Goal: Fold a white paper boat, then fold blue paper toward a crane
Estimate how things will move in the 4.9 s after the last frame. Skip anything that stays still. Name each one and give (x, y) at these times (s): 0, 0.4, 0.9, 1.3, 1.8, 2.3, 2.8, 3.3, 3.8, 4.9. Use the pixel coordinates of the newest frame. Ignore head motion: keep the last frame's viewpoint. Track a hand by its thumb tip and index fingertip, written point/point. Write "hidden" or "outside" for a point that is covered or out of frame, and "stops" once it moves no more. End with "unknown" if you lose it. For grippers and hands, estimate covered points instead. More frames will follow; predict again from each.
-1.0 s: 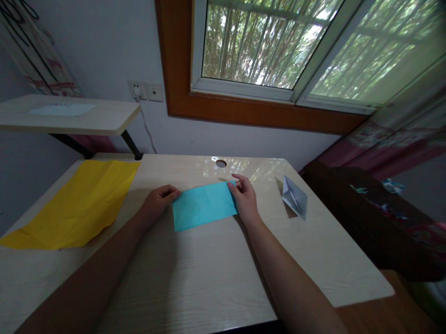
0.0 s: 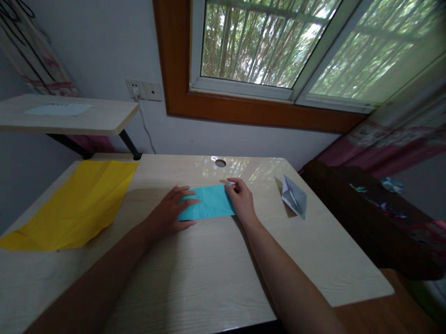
blue origami paper: (206, 202) (206, 201) (205, 201) (201, 204) (194, 189) (195, 187) (196, 189) (191, 185) (192, 189) (198, 185)
left hand: (193, 222)/(200, 203) (191, 215)/(198, 200) (186, 201)/(189, 193) (177, 191)/(179, 190) (164, 181)/(163, 184) (162, 181)/(162, 182) (161, 180)/(160, 177) (156, 179)/(153, 174) (157, 179)/(158, 177) (155, 185)/(164, 180)
right hand: (228, 186)/(227, 180) (227, 186)/(226, 181) (227, 185)/(226, 181) (228, 183)/(224, 182) (222, 189)/(224, 180) (230, 183)/(231, 176) (234, 181)/(233, 172) (235, 189)/(226, 179) (226, 191)/(219, 184) (234, 188)/(227, 182)

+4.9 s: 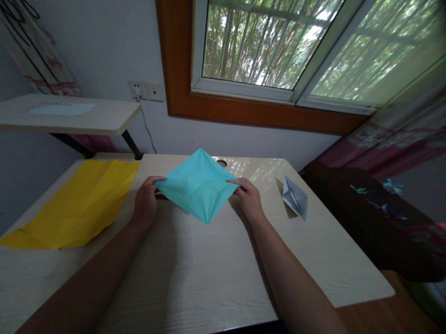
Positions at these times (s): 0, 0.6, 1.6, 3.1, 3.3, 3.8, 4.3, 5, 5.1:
blue origami paper: (199, 185) (208, 187) (212, 171) (207, 169) (207, 170) (210, 176) (208, 178) (205, 183) (204, 185)
left hand: (157, 184)/(166, 180) (173, 196)/(180, 186) (172, 183)/(174, 185) (168, 181)/(167, 182) (168, 182)/(166, 182) (176, 189)/(168, 187) (183, 196)/(173, 182) (186, 204)/(181, 177) (186, 206)/(184, 179)
right hand: (235, 188)/(228, 183) (241, 185)/(235, 181) (241, 182)/(239, 187) (239, 183)/(240, 185) (238, 183)/(241, 184) (240, 181)/(244, 185) (238, 185)/(244, 182) (237, 186)/(241, 173) (237, 186)/(240, 174)

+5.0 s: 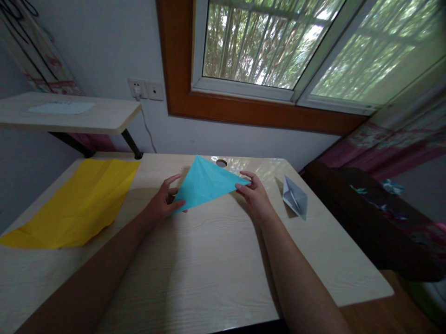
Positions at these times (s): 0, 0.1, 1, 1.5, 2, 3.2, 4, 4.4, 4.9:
blue origami paper: (206, 183) (204, 185) (194, 202) (195, 201) (193, 194) (201, 198) (209, 202) (209, 203) (212, 200)
left hand: (186, 204)/(181, 176) (187, 206)/(184, 179) (183, 201)/(177, 173) (184, 200)/(186, 186) (183, 197)/(180, 178) (184, 193)/(180, 180) (188, 202)/(187, 190) (187, 200)/(187, 192) (186, 198)/(186, 195)
right hand: (237, 186)/(241, 173) (237, 186)/(241, 173) (227, 195)/(226, 181) (227, 191)/(230, 175) (222, 189)/(221, 179) (215, 196)/(218, 187) (216, 195)/(214, 187) (215, 201)/(214, 185) (218, 198)/(223, 174)

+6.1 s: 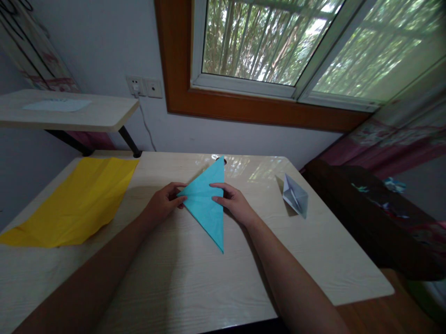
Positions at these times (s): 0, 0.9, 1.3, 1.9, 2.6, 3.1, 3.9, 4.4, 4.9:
blue origami paper: (208, 200) (208, 196) (207, 196) (207, 200) (190, 210) (175, 190) (173, 188) (190, 213) (192, 225)
left hand: (187, 198)/(187, 188) (184, 191)/(184, 184) (183, 191)/(183, 186) (186, 200)/(187, 185) (181, 192)/(177, 177) unknown
right hand: (213, 200)/(211, 186) (216, 194)/(221, 175) (216, 193)/(221, 175) (216, 192)/(220, 182) (203, 212)/(205, 198) (210, 202)/(210, 190) (222, 188)/(223, 182) (207, 199)/(204, 202) (202, 208)/(204, 212)

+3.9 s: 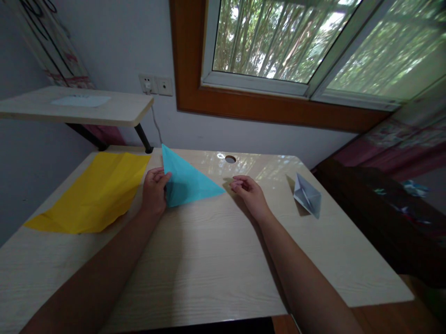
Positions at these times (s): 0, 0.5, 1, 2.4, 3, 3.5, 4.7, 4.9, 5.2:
blue origami paper: (185, 183) (201, 207) (203, 219) (206, 222) (204, 217) (207, 218) (200, 209) (200, 206) (204, 204)
left hand: (172, 174)/(164, 170) (193, 188)/(189, 176) (199, 196)/(198, 186) (182, 176)/(185, 177) (176, 173)/(180, 173) (194, 188)/(197, 184) (195, 190)/(192, 193) stops
right hand: (233, 185)/(234, 179) (219, 194)/(214, 198) (213, 204)/(215, 208) (215, 205)/(216, 208) (217, 203)/(216, 205) (218, 201)/(217, 204) (236, 191)/(235, 196) (239, 186)/(237, 190) (238, 184)/(238, 191)

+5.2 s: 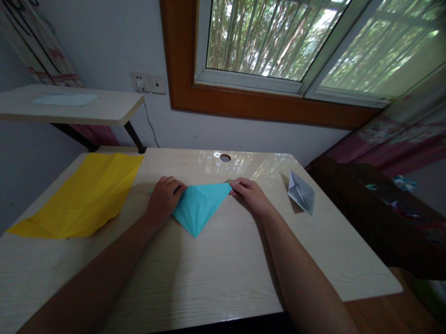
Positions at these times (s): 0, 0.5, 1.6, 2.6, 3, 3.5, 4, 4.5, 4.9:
blue origami paper: (198, 204) (210, 204) (225, 198) (223, 199) (217, 195) (201, 179) (200, 169) (196, 191) (194, 185)
left hand: (187, 187)/(185, 190) (192, 193)/(192, 195) (198, 211)/(202, 191) (194, 199)/(197, 199) (188, 189)/(190, 190) (174, 176)/(173, 179) (169, 174)/(169, 177) (172, 174)/(162, 165) (165, 174)/(163, 166)
right hand: (232, 183)/(232, 190) (238, 177)/(239, 185) (254, 172)/(254, 180) (249, 171)/(249, 180) (245, 171)/(243, 179) (231, 181)/(234, 177) (222, 192)/(221, 179) (230, 193)/(223, 182) (237, 186)/(227, 184)

